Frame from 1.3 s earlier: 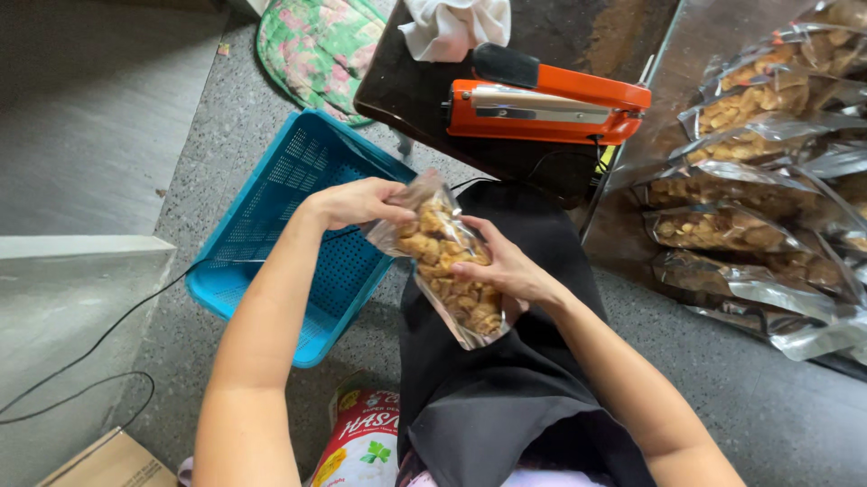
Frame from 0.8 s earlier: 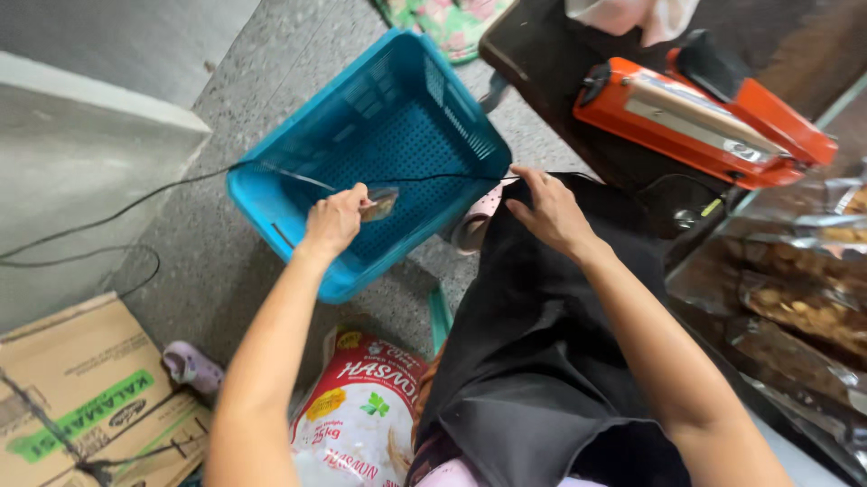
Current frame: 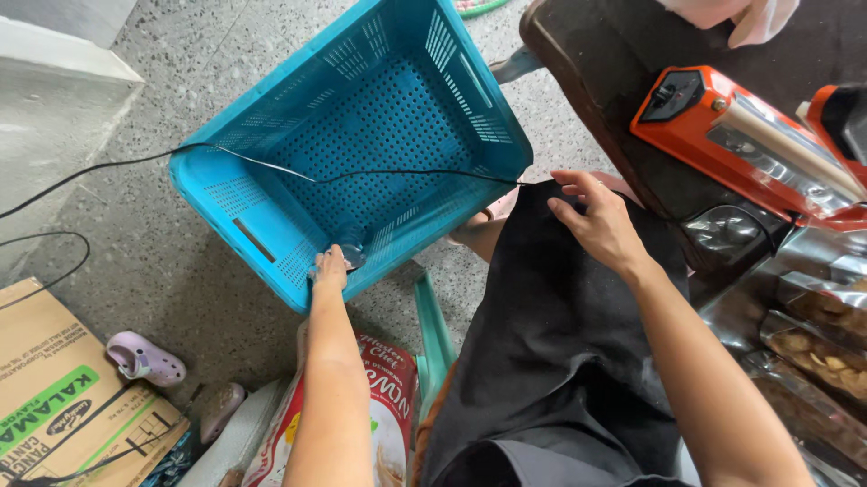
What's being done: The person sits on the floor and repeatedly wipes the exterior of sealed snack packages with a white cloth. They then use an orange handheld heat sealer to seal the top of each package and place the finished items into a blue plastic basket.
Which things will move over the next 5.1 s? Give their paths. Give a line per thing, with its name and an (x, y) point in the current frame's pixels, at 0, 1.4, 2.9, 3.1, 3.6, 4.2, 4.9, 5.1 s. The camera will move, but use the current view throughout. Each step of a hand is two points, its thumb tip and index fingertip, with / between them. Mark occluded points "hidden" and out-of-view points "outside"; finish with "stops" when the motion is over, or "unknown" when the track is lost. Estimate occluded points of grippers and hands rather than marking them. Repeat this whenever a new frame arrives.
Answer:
clear foil snack pouch: (345, 257) (362, 274) (362, 274) hidden hidden hidden hidden hidden
clear foil snack pouch: (856, 323) (856, 323) (856, 323) outside (628, 276) (614, 298) (635, 296) (638, 299)
left hand: (351, 260)/(337, 242) (639, 90)/(631, 91) outside outside (791, 271)/(752, 271) (757, 133)/(754, 119) (750, 143)/(753, 128) (777, 133)/(775, 132)
right hand: (550, 202)/(554, 172) (688, 219)/(684, 199) (756, 310)/(752, 293) (735, 330)/(723, 317) (783, 369)/(759, 303) (728, 364)/(710, 312) (761, 368)/(740, 317) (762, 372)/(743, 323)

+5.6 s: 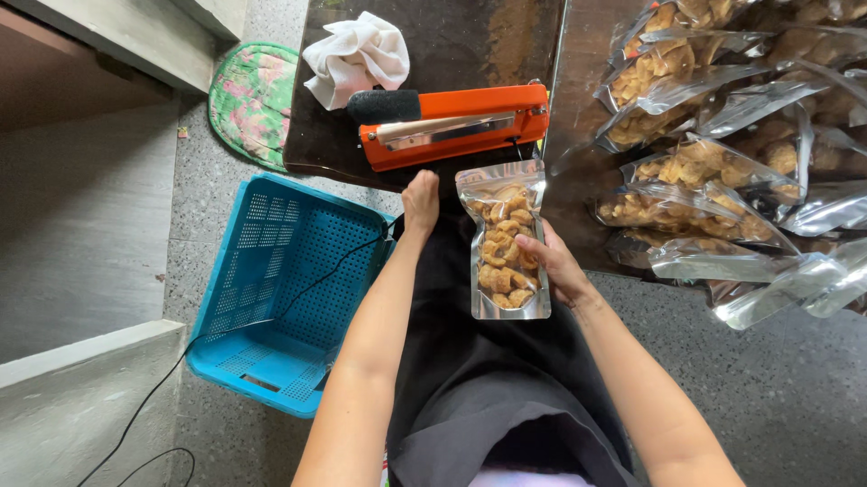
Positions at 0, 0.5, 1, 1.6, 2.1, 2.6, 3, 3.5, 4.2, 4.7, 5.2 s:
clear foil snack pouch: (505, 242) (464, 212) (449, 187) (446, 189) (446, 189) (445, 189) (444, 188) (444, 189) (444, 188) (445, 188) (446, 218)
left hand: (433, 170)/(433, 181) (320, 80)/(332, 90) (398, 53)/(386, 39) (391, 65)/(385, 68) (406, 71)/(401, 79) (410, 68)/(405, 82) (412, 67)/(407, 81) (411, 67)/(407, 79) (411, 68)/(407, 80) (412, 68)/(406, 81) (431, 64)/(428, 56)
right hand: (518, 237)/(510, 216) (476, 196)/(468, 187) (457, 165)/(446, 160) (455, 168)/(448, 159) (455, 168)/(450, 161) (454, 164)/(447, 159) (454, 164)/(447, 158) (454, 164)/(447, 159) (454, 163)/(447, 159) (455, 160)/(446, 159) (452, 204)/(447, 191)

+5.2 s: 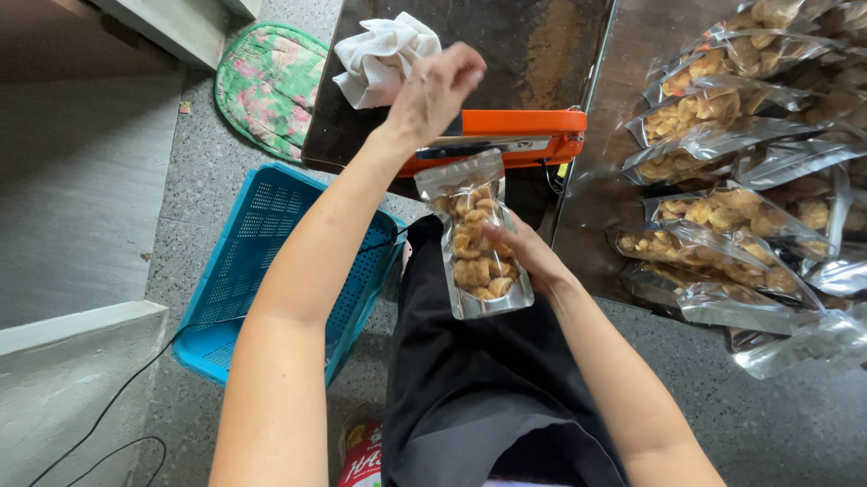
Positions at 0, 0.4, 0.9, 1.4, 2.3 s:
clear foil snack pouch: (477, 237) (479, 271) (420, 303) (296, 325) (339, 336)
left hand: (481, 80)/(477, 71) (461, 194)/(449, 190) (340, 244)/(345, 241) (275, 329)/(282, 309) (339, 346)/(339, 319)
right hand: (485, 224)/(476, 208) (483, 276)/(484, 238) (420, 305)/(420, 261) (355, 306)/(343, 267) (423, 262)/(420, 243)

